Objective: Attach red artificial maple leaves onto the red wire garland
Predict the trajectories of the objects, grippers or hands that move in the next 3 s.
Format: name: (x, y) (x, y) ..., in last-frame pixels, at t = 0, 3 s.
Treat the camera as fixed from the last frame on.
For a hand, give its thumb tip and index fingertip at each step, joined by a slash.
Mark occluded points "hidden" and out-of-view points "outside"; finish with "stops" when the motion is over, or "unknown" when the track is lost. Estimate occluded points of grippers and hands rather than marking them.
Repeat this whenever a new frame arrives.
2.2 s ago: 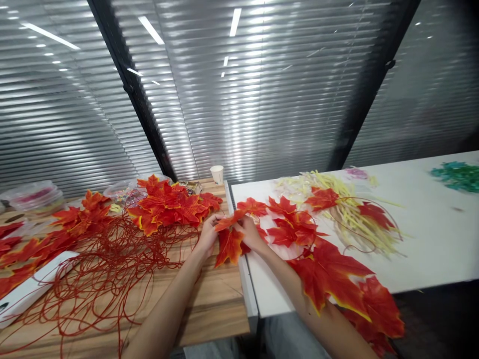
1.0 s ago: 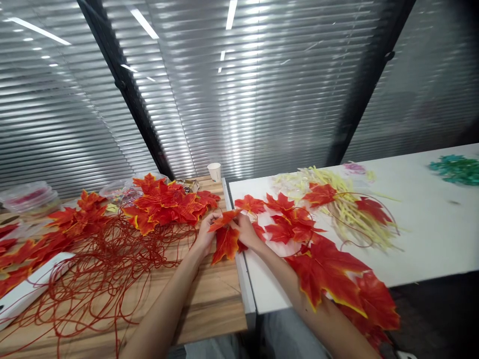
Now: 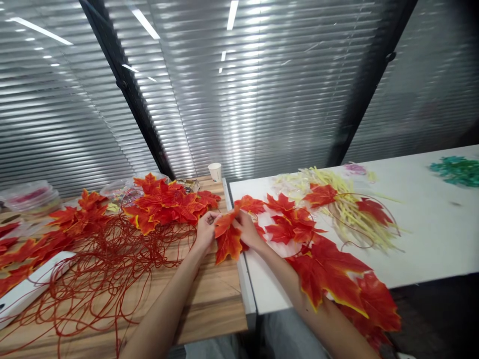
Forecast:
left hand: (225, 217)/(222, 218) (196, 204)/(200, 203)

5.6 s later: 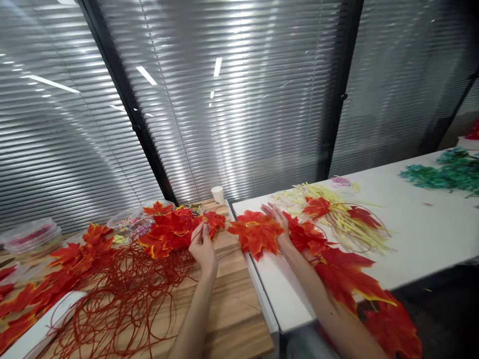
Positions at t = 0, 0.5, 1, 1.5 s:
red-orange artificial maple leaf: (256, 233) (262, 253) (262, 253) (271, 262)
red wire garland with maple leaves: (328, 263) (327, 260) (338, 279) (354, 286)
left hand: (206, 227)/(205, 222) (222, 227)/(225, 225) (243, 238)/(244, 239) (212, 244)/(215, 246)
right hand: (276, 208)/(271, 201) (251, 212)/(246, 206) (246, 241)/(239, 239) (272, 245)/(272, 249)

